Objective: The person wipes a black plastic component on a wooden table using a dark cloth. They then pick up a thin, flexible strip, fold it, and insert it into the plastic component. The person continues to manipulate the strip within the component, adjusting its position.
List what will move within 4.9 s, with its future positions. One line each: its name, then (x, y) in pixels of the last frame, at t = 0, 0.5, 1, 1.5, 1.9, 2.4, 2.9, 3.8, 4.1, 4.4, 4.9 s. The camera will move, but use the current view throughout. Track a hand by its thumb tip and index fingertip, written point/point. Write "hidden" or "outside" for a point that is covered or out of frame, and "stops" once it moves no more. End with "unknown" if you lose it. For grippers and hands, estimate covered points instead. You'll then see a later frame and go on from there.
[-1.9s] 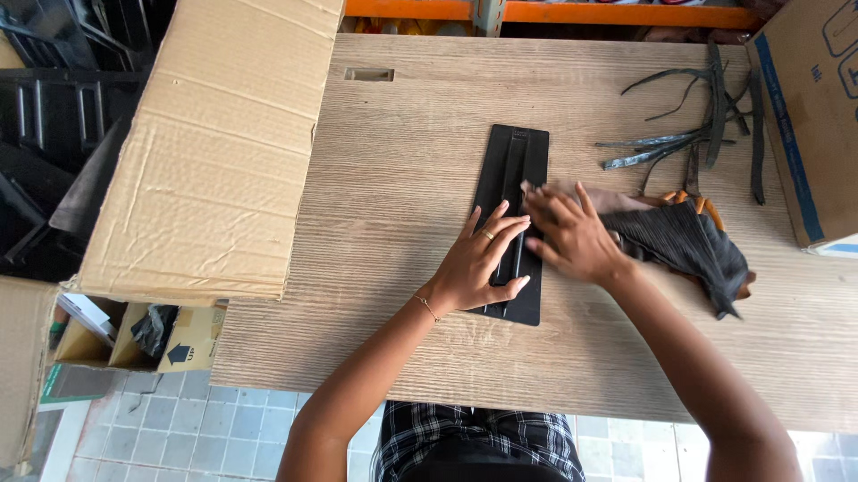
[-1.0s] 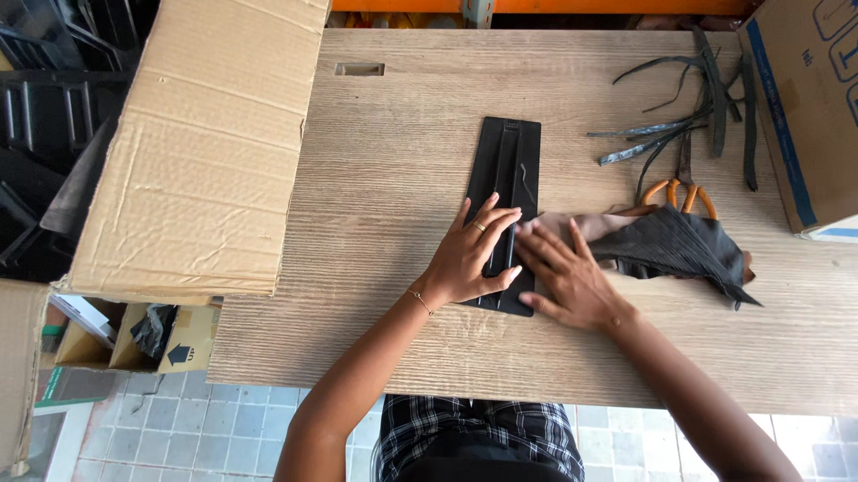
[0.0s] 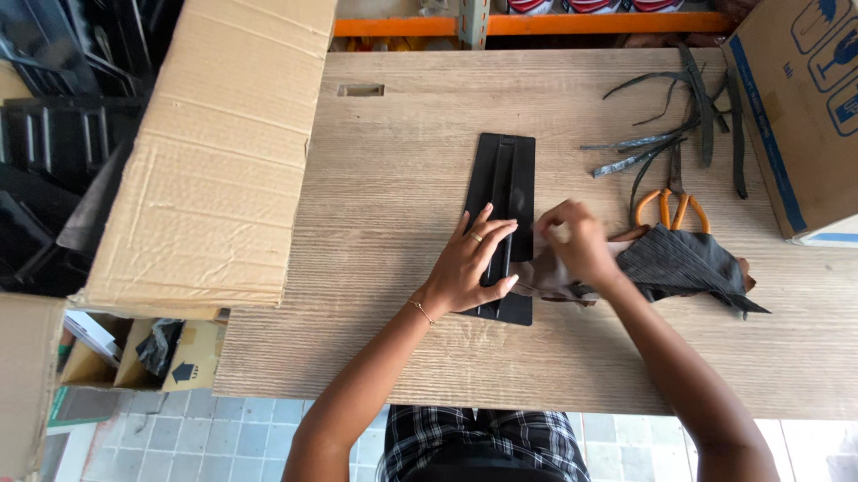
dark grey and brown cloth: (650, 266) (650, 266) (655, 265) (648, 271) (646, 273) (645, 271) (630, 230) (628, 235) (624, 233) (632, 264) (632, 277)
right hand: (541, 234)/(540, 229) (637, 186)/(685, 139) (522, 323)/(517, 290) (517, 252)/(515, 218) (515, 248)/(514, 220) (510, 242)/(511, 211) (517, 171)/(515, 142) (516, 181)/(513, 150) (510, 178)/(514, 147) (513, 226)/(510, 189) (517, 240)/(510, 203)

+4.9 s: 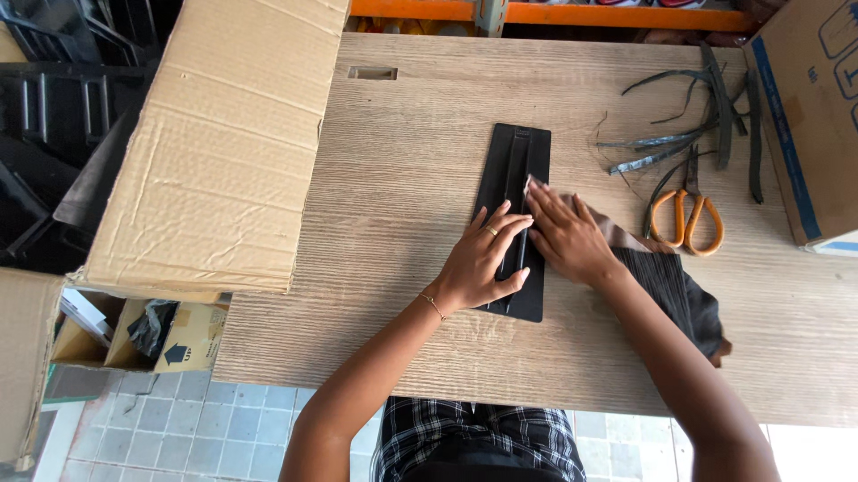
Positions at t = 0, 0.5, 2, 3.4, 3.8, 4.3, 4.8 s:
dark grey and brown cloth: (653, 280) (633, 238) (631, 229) (688, 345) (672, 305) (670, 292) (661, 291)
right hand: (530, 236)/(526, 198) (526, 174)/(527, 140) (531, 163)/(530, 132) (551, 353)/(528, 313) (536, 259)/(525, 225) (532, 255)/(523, 224) (522, 251)/(523, 221)

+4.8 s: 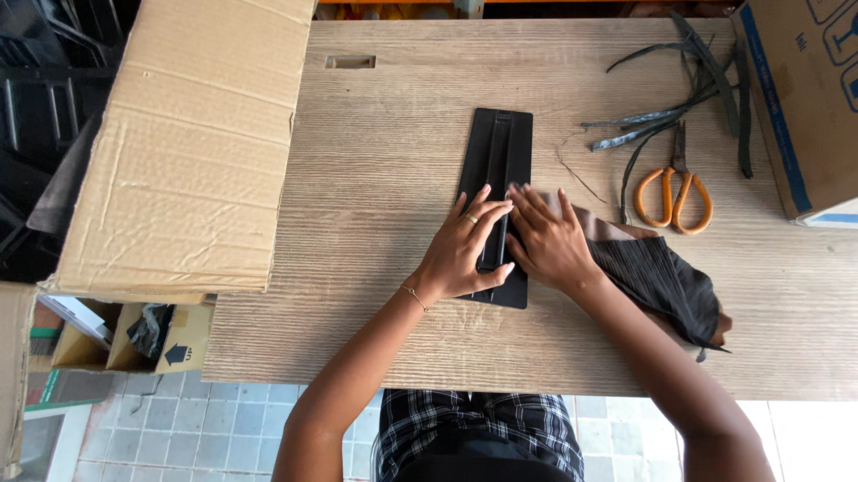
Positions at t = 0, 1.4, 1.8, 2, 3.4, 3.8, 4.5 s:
dark grey and brown cloth: (646, 272) (621, 213) (624, 226) (644, 274) (627, 228) (619, 207) (638, 256)
right hand: (505, 237)/(506, 207) (514, 154)/(513, 121) (507, 175)/(511, 136) (506, 245)/(506, 200) (511, 180)/(510, 142) (510, 145)/(515, 113) (513, 217)/(507, 178)

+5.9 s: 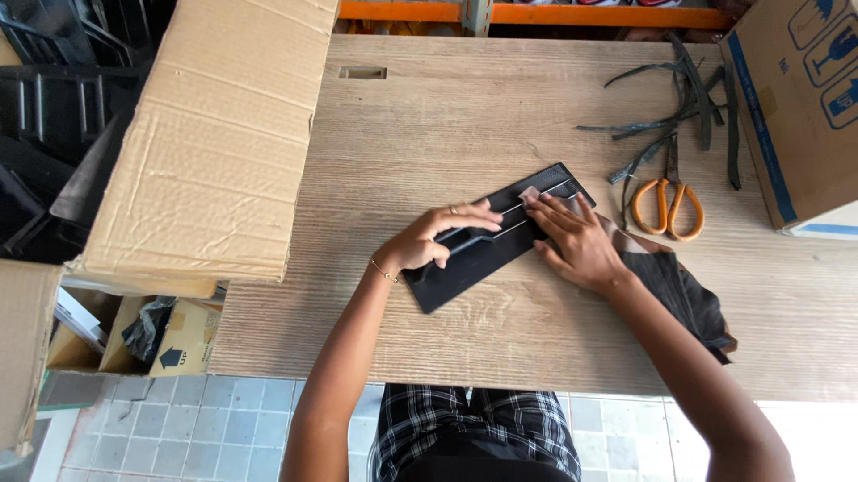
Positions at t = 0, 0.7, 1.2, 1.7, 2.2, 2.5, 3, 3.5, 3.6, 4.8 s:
dark grey and brown cloth: (657, 281) (612, 298) (672, 319) (596, 285) (687, 307) (688, 309) (699, 314) (706, 328) (694, 326) (631, 273)
left hand: (438, 264)/(495, 230) (447, 227)/(456, 184) (474, 220)/(445, 182) (467, 224)/(454, 184) (466, 226)/(449, 188) (466, 228)/(452, 191) (471, 217)/(453, 187) (476, 184)/(434, 148) (480, 177)/(431, 142) (505, 176)/(482, 129)
right hand: (532, 246)/(528, 211) (473, 287)/(473, 237) (542, 273)/(543, 229) (462, 279)/(470, 228) (549, 257)/(572, 216) (556, 258)/(575, 214) (554, 272)/(573, 224) (561, 329)/(564, 274) (559, 342)/(555, 284) (506, 313)/(495, 258)

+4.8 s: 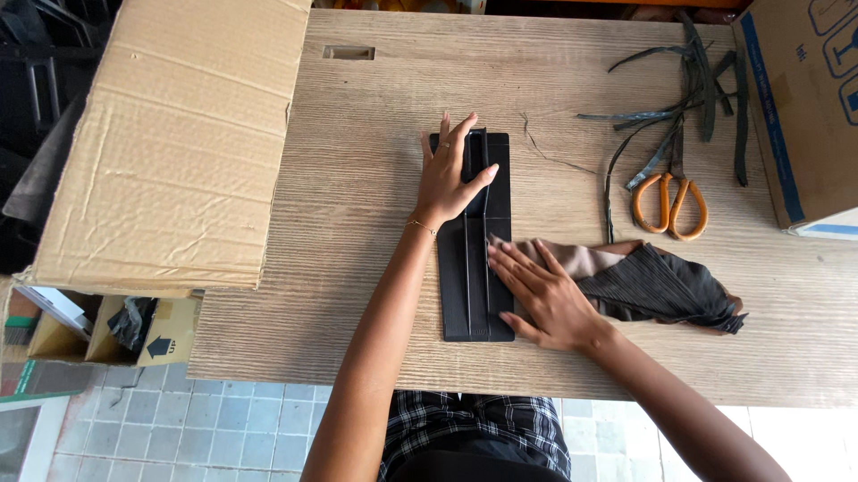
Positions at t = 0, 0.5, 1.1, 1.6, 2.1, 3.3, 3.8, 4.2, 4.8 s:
dark grey and brown cloth: (630, 281) (627, 260) (631, 256) (617, 245) (621, 242) (639, 250) (626, 234) (626, 250) (598, 281)
left hand: (499, 171)/(475, 119) (497, 172)/(476, 118) (497, 172)/(477, 120) (496, 173)/(479, 121) (498, 173)/(483, 123) (473, 151)/(483, 124) stops
right hand: (498, 320)/(487, 261) (490, 225)/(485, 191) (489, 223)/(488, 176) (488, 195)/(484, 166) (489, 192)/(493, 146) (510, 221)/(498, 182) (494, 227)/(486, 195) (494, 298)/(483, 249) (483, 378)/(458, 325)

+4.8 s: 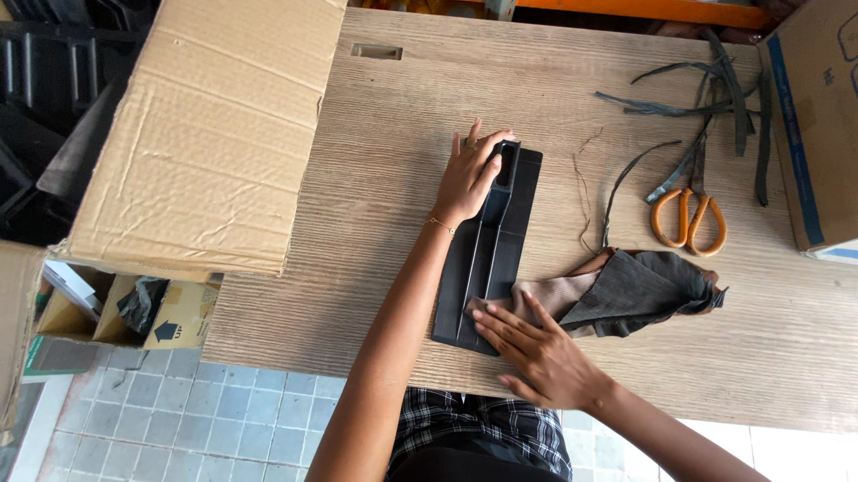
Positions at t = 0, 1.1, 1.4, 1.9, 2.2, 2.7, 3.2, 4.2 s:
dark grey and brown cloth: (619, 292) (631, 289) (634, 287) (639, 291) (645, 295) (645, 295) (612, 260) (612, 262)
left hand: (498, 156)/(510, 136) (501, 161)/(513, 135) (501, 163)/(512, 136) (502, 162)/(513, 135) (503, 160)/(514, 134) (502, 171)/(512, 130) (494, 156)/(497, 124) (527, 226)/(513, 126)
right hand: (498, 381)/(475, 327) (479, 329)/(493, 261) (477, 301)/(499, 232) (480, 321)/(505, 246) (485, 327)/(506, 255) (529, 241)/(511, 229) (496, 183)/(493, 137) (487, 240)/(497, 173)

